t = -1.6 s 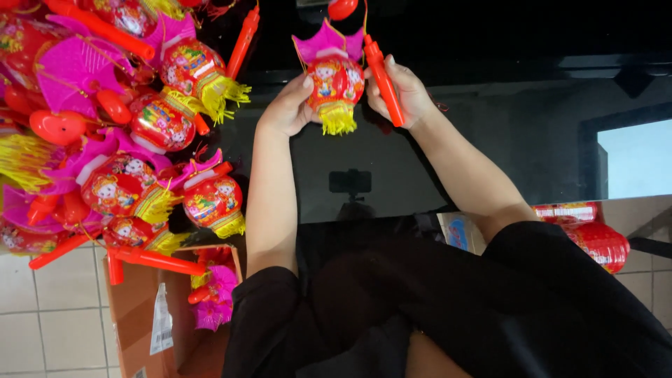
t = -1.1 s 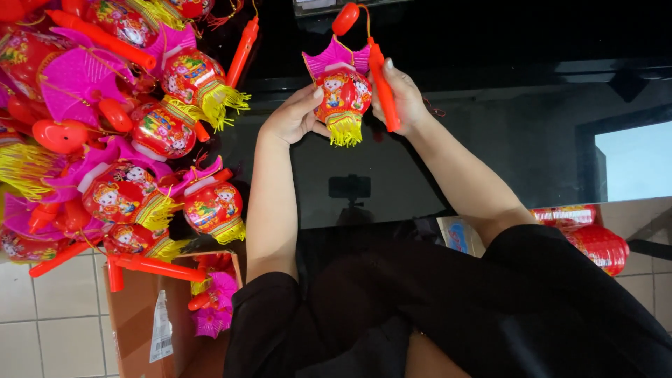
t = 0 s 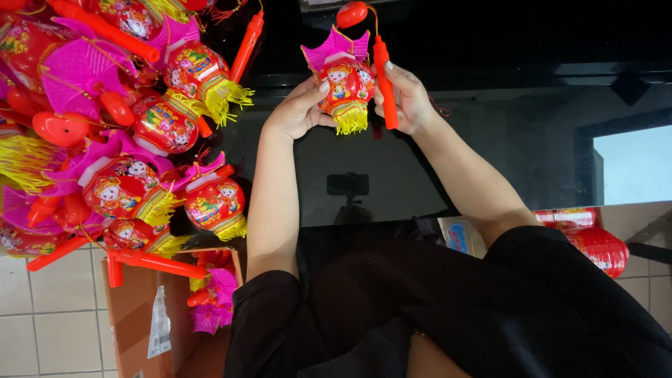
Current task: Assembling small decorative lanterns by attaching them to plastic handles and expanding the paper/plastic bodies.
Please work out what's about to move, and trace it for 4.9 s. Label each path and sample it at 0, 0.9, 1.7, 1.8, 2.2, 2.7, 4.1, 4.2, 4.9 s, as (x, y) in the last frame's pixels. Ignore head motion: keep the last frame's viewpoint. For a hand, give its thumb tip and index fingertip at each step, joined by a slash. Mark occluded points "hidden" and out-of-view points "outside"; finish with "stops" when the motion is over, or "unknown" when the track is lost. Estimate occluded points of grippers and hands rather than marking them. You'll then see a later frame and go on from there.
red lantern with pink top and yellow tassel: (345, 84) (346, 82) (343, 172) (341, 184) (344, 196) (340, 169) (338, 75) (339, 74) (326, 76)
red plastic lantern handle: (385, 84) (387, 79) (406, 160) (396, 160) (391, 172) (385, 157) (374, 122) (373, 122) (388, 123)
left hand: (329, 88)/(341, 77) (331, 88)/(343, 73) (351, 215)/(335, 157) (347, 228)/(335, 154) (328, 208)/(339, 214) (343, 197)/(333, 140) (334, 119)/(340, 108) (331, 121)/(340, 106) (310, 108)/(306, 90)
right hand: (390, 63)/(373, 76) (392, 61)/(371, 72) (409, 163)/(394, 140) (396, 164)/(385, 149) (403, 205)/(385, 207) (401, 185)/(379, 179) (370, 119)/(356, 108) (370, 120)/(357, 111) (374, 132)/(357, 107)

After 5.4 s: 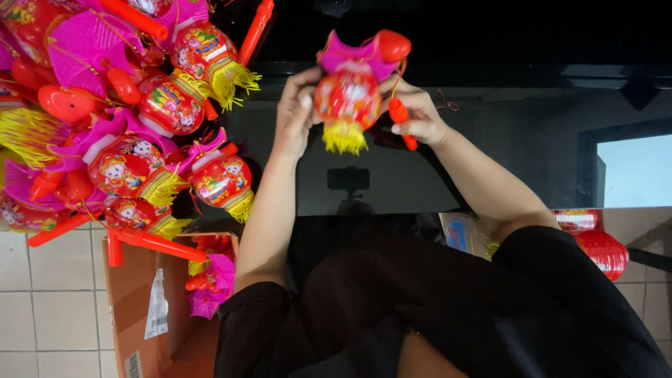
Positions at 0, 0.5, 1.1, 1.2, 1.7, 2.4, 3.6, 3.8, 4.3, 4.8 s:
red lantern with pink top and yellow tassel: (346, 98) (341, 97) (363, 112) (365, 101) (350, 103) (347, 102) (329, 91) (339, 101) (356, 112) (353, 103)
red plastic lantern handle: (402, 122) (394, 108) (401, 110) (403, 106) (389, 106) (388, 109) (388, 97) (392, 102) (397, 107) (391, 100)
left hand: (306, 99)/(314, 77) (333, 120)/(324, 80) (350, 136)/(346, 82) (351, 127)/(344, 80) (347, 120)/(331, 80) (335, 109)/(334, 82) (337, 106)/(316, 69) (324, 104)/(326, 81) (343, 131)/(346, 87) (341, 122)/(339, 87)
right hand: (393, 131)/(375, 114) (382, 107)/(370, 99) (381, 133)/(374, 121) (380, 123)/(373, 113) (368, 119)/(364, 87) (370, 121)/(360, 94) (374, 109)/(370, 86) (381, 100)/(371, 94) (387, 109)/(373, 85) (374, 105)/(365, 72)

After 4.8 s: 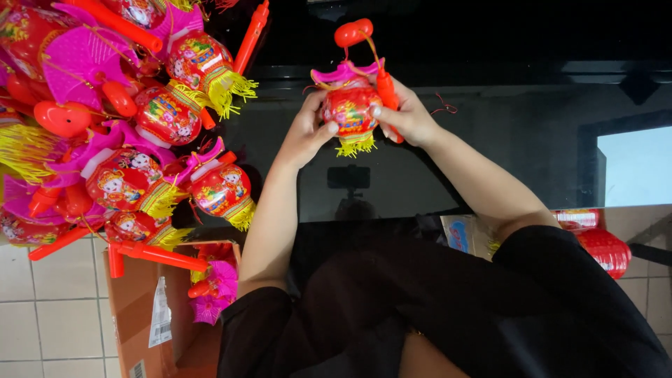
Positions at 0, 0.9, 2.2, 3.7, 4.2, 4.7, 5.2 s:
red lantern with pink top and yellow tassel: (351, 107) (359, 106) (384, 84) (396, 87) (381, 87) (385, 82) (340, 156)
red plastic lantern handle: (388, 103) (395, 112) (410, 111) (423, 94) (418, 93) (422, 94) (411, 108)
left hand: (339, 126)/(336, 91) (331, 106)/(343, 92) (366, 132)/(380, 126) (379, 107)/(369, 105) (400, 124)/(370, 82) (351, 125)/(367, 124) (342, 161)/(356, 127)
right hand: (371, 109)/(362, 75) (381, 121)/(368, 98) (409, 85)/(389, 88) (416, 77)/(402, 77) (401, 103)/(391, 85) (393, 116)/(396, 86) (379, 175)/(360, 178)

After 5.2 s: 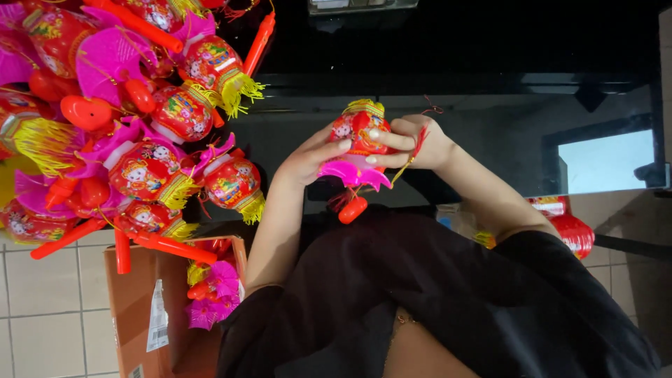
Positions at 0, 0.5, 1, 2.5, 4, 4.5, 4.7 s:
red lantern with pink top and yellow tassel: (359, 136) (377, 142) (359, 137) (299, 108) stops
red plastic lantern handle: (409, 105) (400, 118) (391, 131) (386, 104) (381, 94) stops
left hand: (354, 147)/(364, 119) (358, 150)/(360, 114) (365, 155)/(355, 116) (376, 88)/(382, 74) (360, 76)/(363, 69) stops
right hand: (385, 162)/(369, 164) (392, 166)/(385, 174) (375, 159)/(369, 116) (393, 111)/(383, 112) (392, 108)/(397, 109) (391, 108)/(398, 95) (388, 110)/(398, 98)

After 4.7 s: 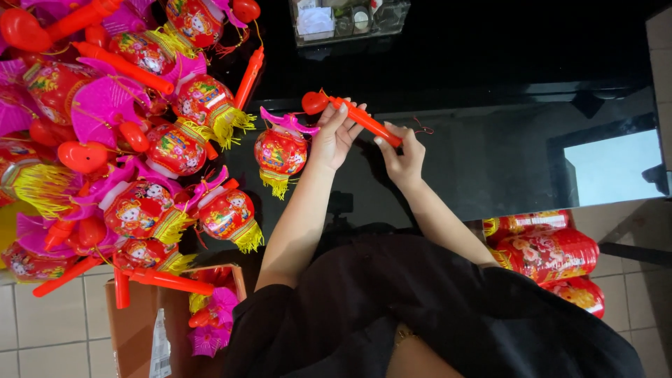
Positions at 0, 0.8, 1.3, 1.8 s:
red plastic lantern handle: (368, 122) (367, 122) (341, 145) (350, 125)
right hand: (377, 138)/(386, 126) (379, 138)/(387, 131) (348, 176)/(340, 174) (345, 134)/(357, 132)

